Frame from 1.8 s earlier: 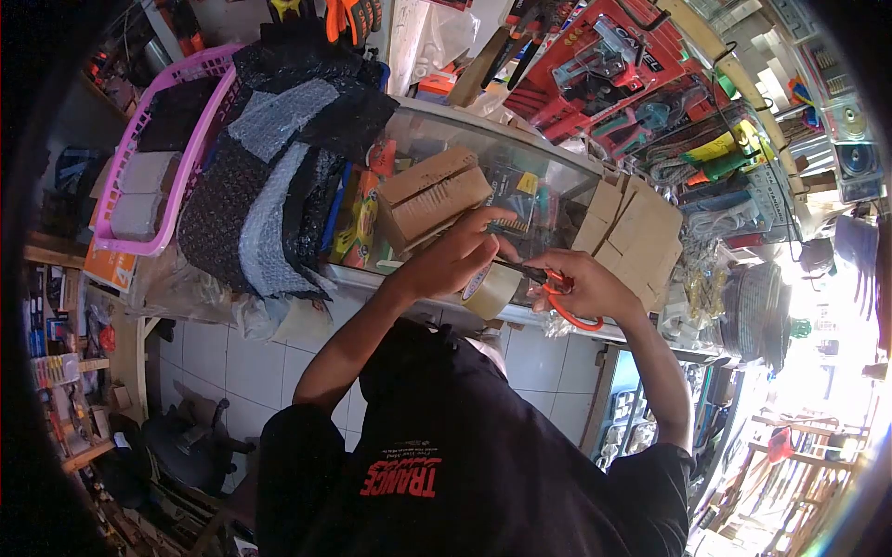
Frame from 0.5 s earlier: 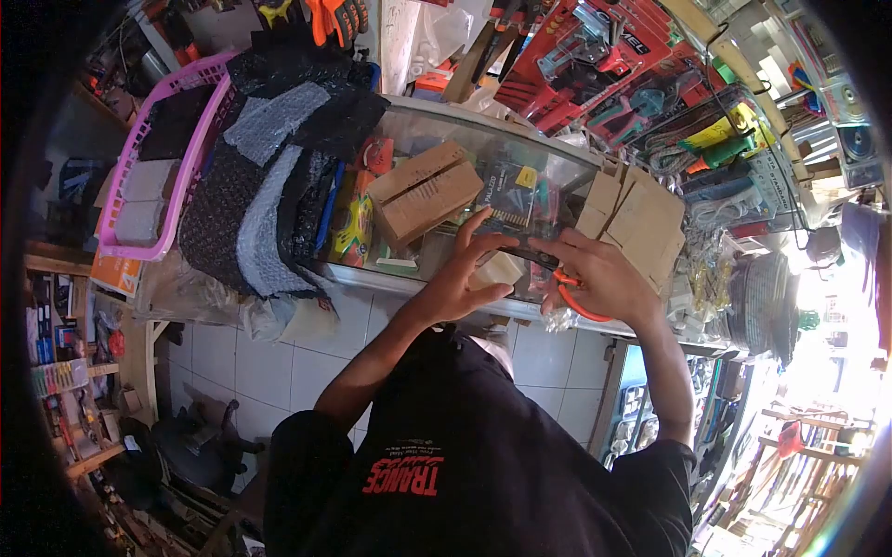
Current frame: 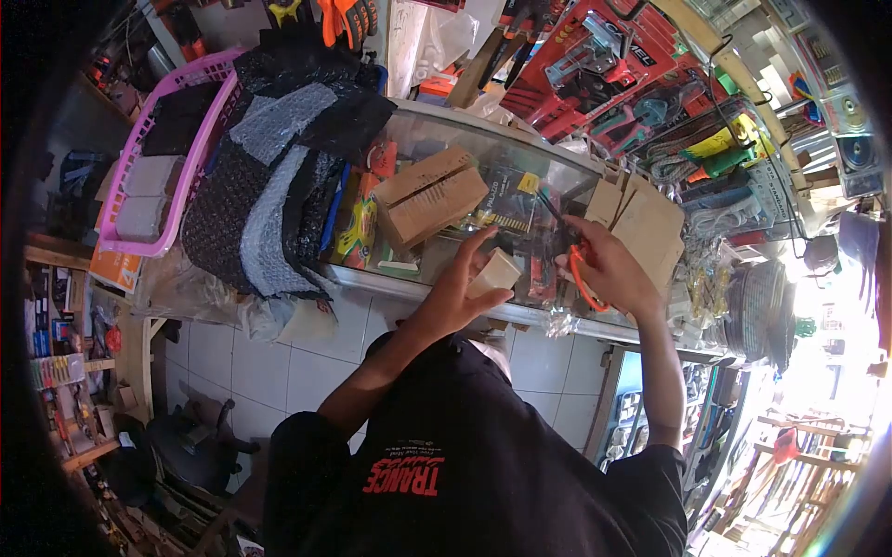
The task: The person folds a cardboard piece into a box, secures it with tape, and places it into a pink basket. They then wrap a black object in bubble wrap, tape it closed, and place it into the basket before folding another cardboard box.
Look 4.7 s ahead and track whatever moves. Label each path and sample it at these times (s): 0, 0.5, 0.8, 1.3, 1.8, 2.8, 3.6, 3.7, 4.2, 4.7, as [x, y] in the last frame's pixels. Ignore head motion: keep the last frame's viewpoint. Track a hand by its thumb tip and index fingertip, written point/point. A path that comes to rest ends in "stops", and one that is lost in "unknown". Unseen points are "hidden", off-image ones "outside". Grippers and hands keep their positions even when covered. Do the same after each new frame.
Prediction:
small brown cardboard box: [431, 198] [431, 198] [431, 198] [431, 198] [431, 198] [431, 198] [443, 194] [443, 193] [440, 193] [448, 206]
roll of packing tape: [492, 273] [459, 255] [465, 260] stops
orange-handled scissors: [574, 251] [511, 257] [503, 250] [506, 260] [513, 272] stops
left hand: [509, 299]/[494, 229] [474, 294]/[509, 249] [444, 299]/[486, 240] [487, 345]/[509, 272] [494, 364]/[528, 321] [458, 211]/[458, 158] [450, 231]/[462, 190] [451, 230]/[463, 187] [447, 232]/[467, 187] [444, 247]/[464, 204]
right hand: [561, 267]/[569, 219] [514, 259]/[521, 239] [512, 264]/[516, 237] [513, 274]/[517, 246] [535, 329]/[530, 295] [554, 212]/[555, 196] [504, 202]/[508, 171] [501, 203]/[506, 170] [523, 201]/[507, 174] [515, 199]/[498, 183]

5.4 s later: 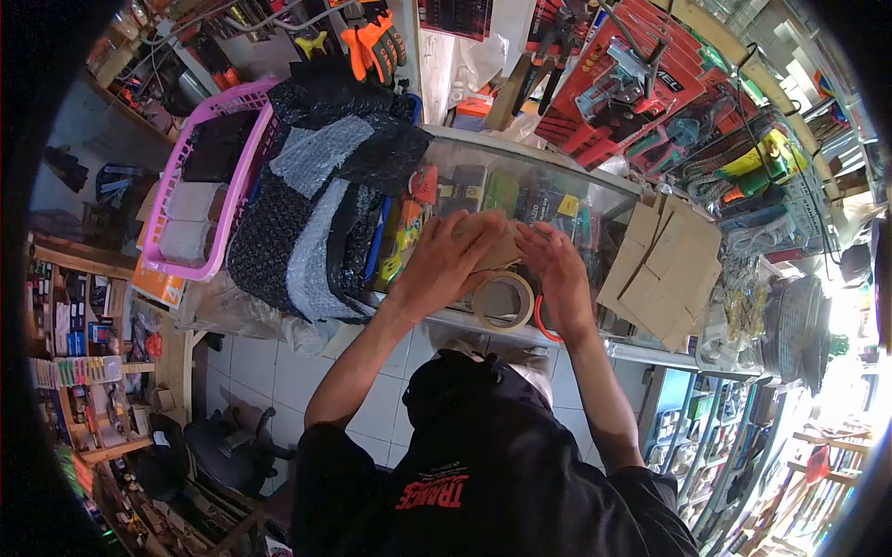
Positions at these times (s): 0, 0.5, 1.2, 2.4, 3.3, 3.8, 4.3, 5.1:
small brown cardboard box: [482, 242] [481, 242] [480, 245] [483, 241] [489, 242] [483, 240] [483, 239] [503, 250]
right hand: [558, 236]/[534, 224] [551, 234]/[526, 227] [546, 233]/[529, 225] [514, 224]/[534, 223] stops

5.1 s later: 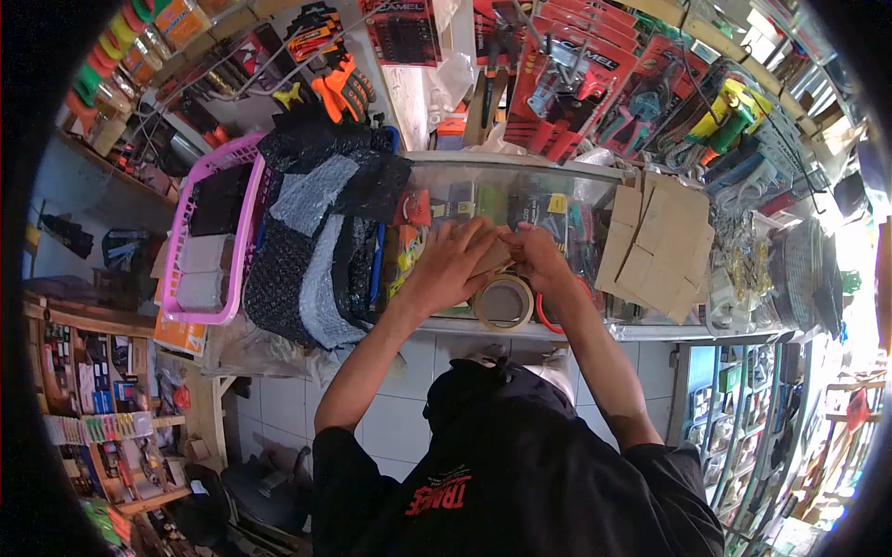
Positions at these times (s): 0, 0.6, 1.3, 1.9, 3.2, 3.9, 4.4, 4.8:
small brown cardboard box: [486, 252] [527, 252] [544, 249] [560, 250] [553, 245] [518, 219] stops
left hand: [482, 277]/[497, 230] [495, 277]/[502, 234] [494, 272]/[492, 222] [497, 273]/[492, 213] [493, 267]/[493, 219] [420, 210]/[442, 201] [448, 251]/[424, 232] [454, 269]/[409, 245]
right hand: [502, 234]/[513, 223] [511, 241]/[517, 230] [515, 233]/[509, 221] [529, 233]/[520, 215] [494, 269]/[514, 237] [521, 303]/[549, 244] [504, 253]/[514, 222] [521, 257]/[524, 237]

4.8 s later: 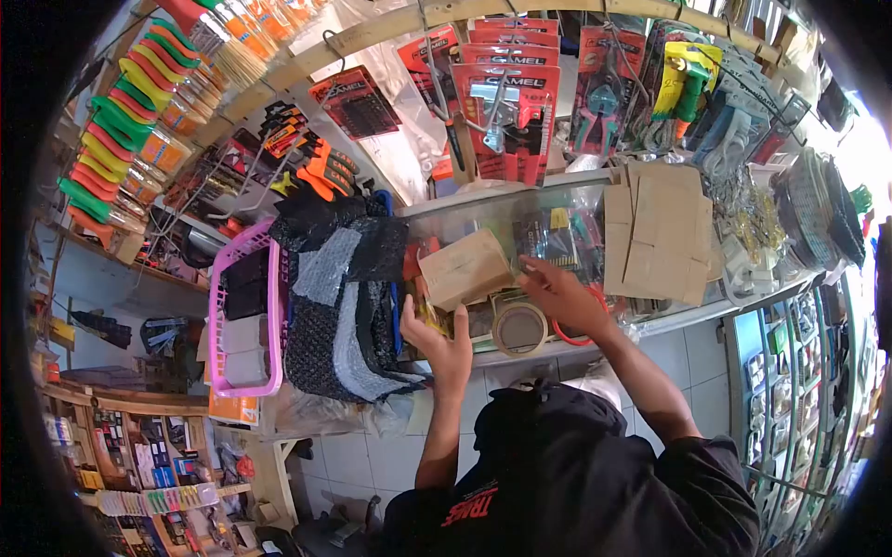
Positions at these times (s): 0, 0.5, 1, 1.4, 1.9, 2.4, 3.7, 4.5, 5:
roll of packing tape: [519, 329] [518, 329] [524, 324] [541, 338] [550, 334] [536, 328] [523, 323] stops
orange-handled scissors: [570, 313] [570, 313] [570, 313] [570, 313] [570, 313] [570, 313] [570, 313] [569, 313] [602, 326]
left hand: [462, 310]/[418, 297] [502, 334]/[488, 313] [516, 330]/[506, 311] [530, 336]/[526, 303] [528, 314]/[525, 317] [509, 288]/[506, 289] [522, 305]/[516, 301] stops
right hand: [521, 284]/[522, 264] [546, 338]/[550, 315] [544, 365]/[548, 340] [560, 353]/[559, 342] [562, 356]/[565, 344] [543, 336]/[549, 339] [553, 329]/[558, 315] [579, 327]/[581, 296] [627, 332]/[621, 294]

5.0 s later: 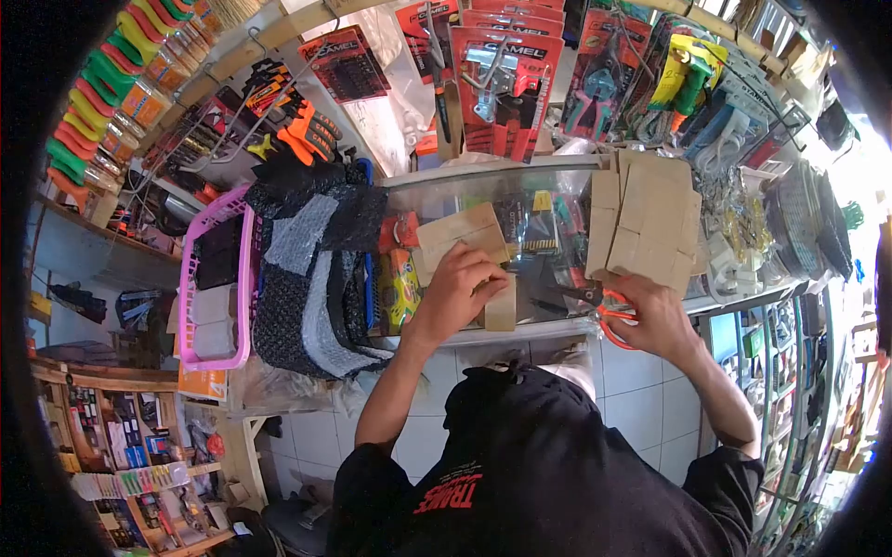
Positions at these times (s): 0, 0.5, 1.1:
orange-handled scissors: [592, 304] [567, 295] [551, 291]
right hand: [610, 318]/[606, 278] [570, 324]/[573, 276] [551, 316]/[554, 272]

